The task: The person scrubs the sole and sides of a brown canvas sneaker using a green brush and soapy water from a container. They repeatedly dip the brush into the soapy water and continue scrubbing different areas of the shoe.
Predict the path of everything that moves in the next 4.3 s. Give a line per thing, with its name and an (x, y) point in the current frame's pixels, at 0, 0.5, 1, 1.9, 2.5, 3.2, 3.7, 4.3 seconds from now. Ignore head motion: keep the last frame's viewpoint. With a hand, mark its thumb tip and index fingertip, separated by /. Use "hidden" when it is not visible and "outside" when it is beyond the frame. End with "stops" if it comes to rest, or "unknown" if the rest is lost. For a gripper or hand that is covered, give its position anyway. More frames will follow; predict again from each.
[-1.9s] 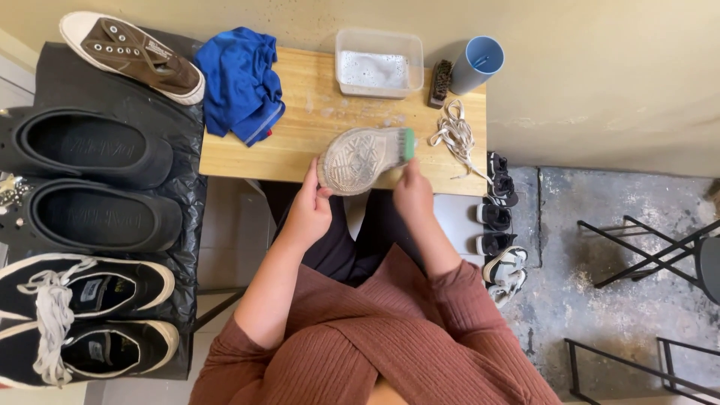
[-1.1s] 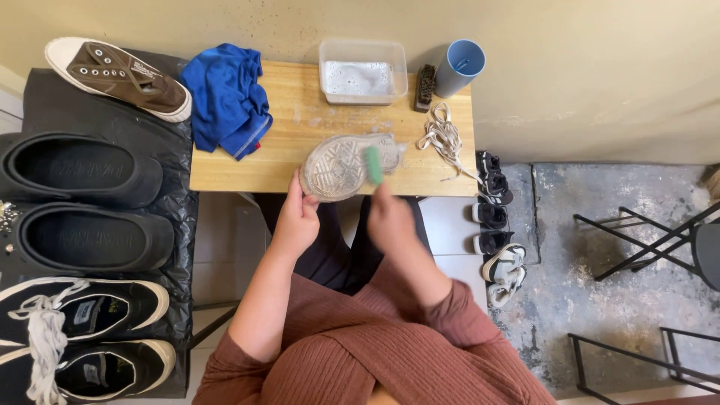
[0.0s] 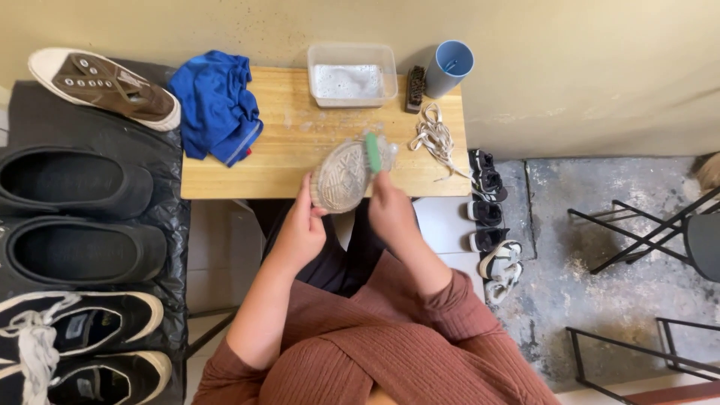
brown canvas sneaker: (349, 173) (345, 169) (351, 176) (348, 167) (339, 165) (339, 165) (342, 165) (335, 167)
green scrub brush: (372, 155) (386, 145) (386, 143) (361, 172) (376, 157) (384, 148) (328, 178) (366, 151)
left hand: (320, 209)/(310, 174) (313, 208)/(305, 172) (329, 209)/(324, 172) (315, 205)/(305, 169) (307, 201)/(290, 171) (308, 202)/(290, 174) (298, 199)/(287, 171) (293, 200)/(282, 170)
right hand: (375, 190)/(372, 184) (384, 171)/(383, 169) (386, 171)/(385, 165) (365, 208)/(363, 199) (376, 191)/(376, 181) (383, 181)/(386, 170) (339, 221)/(339, 200) (366, 192)/(370, 176)

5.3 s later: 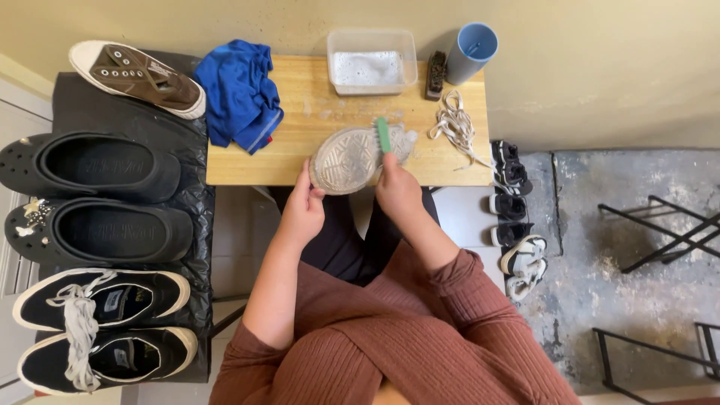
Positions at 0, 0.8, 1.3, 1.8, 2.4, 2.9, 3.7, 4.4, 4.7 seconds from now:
brown canvas sneaker: (353, 158) (355, 158) (352, 155) (351, 153) (343, 148) (335, 151) (337, 149) stops
green scrub brush: (384, 138) (410, 149) (390, 151) (408, 131) (386, 62) (390, 82) (351, 149) (358, 145) (366, 140)
left hand: (313, 189)/(304, 159) (310, 188)/(299, 158) (308, 186)/(297, 156) (307, 182)/(292, 154) (302, 174)/(281, 145) (284, 167)/(281, 153) (305, 167)/(282, 159) (301, 171)/(285, 164) (295, 170)/(286, 170)
right hand: (385, 175)/(387, 164) (405, 183)/(413, 168) (387, 189)/(396, 169) (406, 163)/(413, 147) (396, 72)/(402, 70) (399, 88)/(399, 94) (358, 181)/(352, 178) (366, 179)/(362, 163) (375, 176)/(372, 156)

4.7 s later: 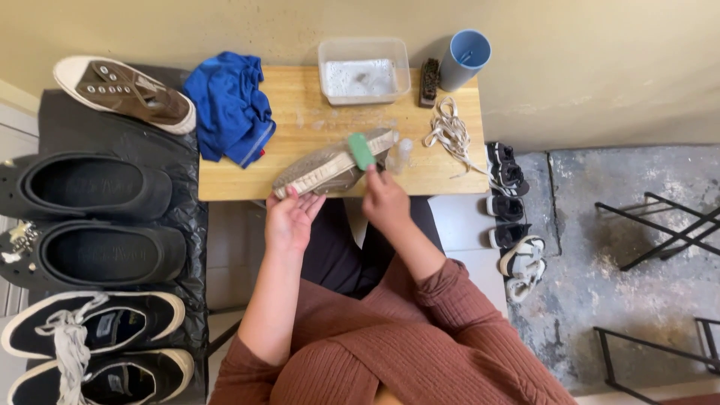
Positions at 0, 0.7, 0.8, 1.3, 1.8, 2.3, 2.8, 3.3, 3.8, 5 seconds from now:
green scrub brush: (361, 154) (401, 131) (386, 137) (361, 154) (350, 168) (341, 183) (362, 164) (354, 168) (355, 173) (367, 151)
left hand: (292, 185)/(282, 185) (285, 187)/(283, 193) (288, 188)/(285, 190) (301, 188)/(284, 181) (307, 184)/(286, 178) (299, 184)/(296, 180) (298, 184)/(295, 185) (290, 185)/(290, 190) (283, 187)/(287, 190) (285, 188)/(286, 193)
right hand: (371, 188)/(367, 169) (398, 158)/(397, 151) (383, 167)/(380, 153) (370, 186)/(366, 180) (357, 205)/(354, 192) (351, 214)/(345, 214) (368, 195)/(363, 193) (362, 197)/(360, 199) (363, 204)/(362, 206) (372, 180)/(367, 177)

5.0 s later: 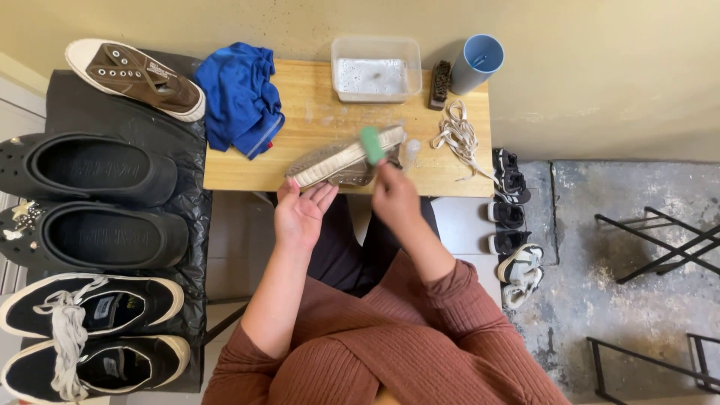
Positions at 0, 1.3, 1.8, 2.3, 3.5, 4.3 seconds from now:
brown canvas sneaker: (345, 159) (352, 159) (356, 165) (356, 167) (357, 168) (351, 170)
green scrub brush: (374, 147) (379, 163) (378, 166) (383, 162) (385, 160) (402, 151)
left hand: (291, 179)/(292, 184) (311, 181)/(301, 163) (312, 185)/(302, 154) (311, 187)/(307, 153) (305, 189)/(302, 158) (302, 193)/(298, 164)
right hand: (378, 176)/(373, 172) (386, 190)/(382, 185) (390, 192)/(387, 193) (388, 192)/(386, 195) (386, 187)/(384, 186) (404, 179)/(401, 176)

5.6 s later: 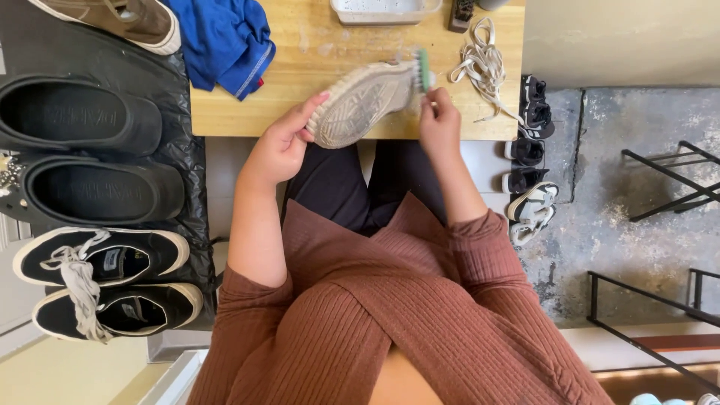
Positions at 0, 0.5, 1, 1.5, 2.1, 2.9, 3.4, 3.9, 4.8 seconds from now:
brown canvas sneaker: (360, 101) (371, 104) (371, 104) (328, 92) (324, 50) (326, 69) (321, 75) (326, 75) (331, 89)
green scrub brush: (423, 74) (410, 80) (438, 7) outside outside outside (433, 27) (427, 84) (385, 87)
left hand: (306, 123)/(325, 95) (311, 130)/(340, 110) (326, 144)/(317, 84) (304, 124)/(306, 73) (320, 53)/(287, 4) (374, 62)/(380, 31) (363, 79)/(359, 49) (336, 91)/(331, 84) (319, 88)/(330, 87)
right hand: (425, 99)/(422, 99) (424, 110)/(418, 109) (444, 33)/(448, 41) outside outside/(435, 2) (442, 2)/(443, 12) (442, 43)/(437, 48) (434, 100)/(431, 104) (393, 122)/(391, 122)

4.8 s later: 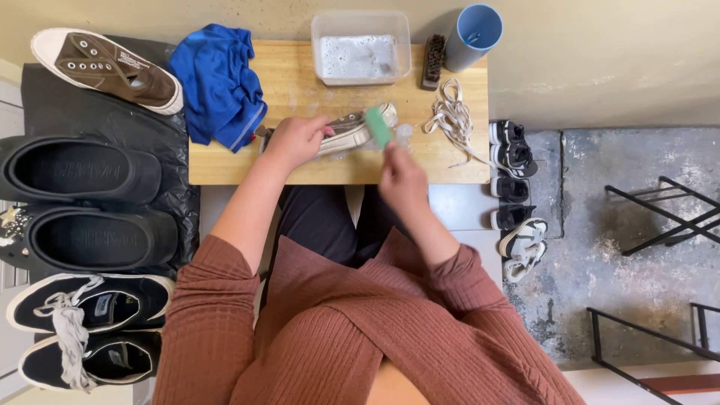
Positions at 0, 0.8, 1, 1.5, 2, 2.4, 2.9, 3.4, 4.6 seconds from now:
green scrub brush: (378, 129) (374, 142) (408, 116) (383, 136) (384, 134) (390, 120) (368, 137) (403, 112) (370, 134)
left hand: (322, 132)/(331, 130) (325, 128)/(334, 127) (327, 130)/(335, 129) (327, 126)/(335, 125) (327, 128)/(334, 129) (326, 131)/(334, 132) (329, 127)/(336, 129) (330, 123)/(337, 123) (332, 109)/(334, 113)
right hand: (386, 158)/(385, 158) (381, 178)/(378, 160) (411, 144)/(410, 136) (394, 169)/(391, 150) (389, 169)/(389, 152) (399, 154)/(397, 135) (377, 177)/(375, 154) (405, 149)/(405, 129) (378, 162)/(374, 147)

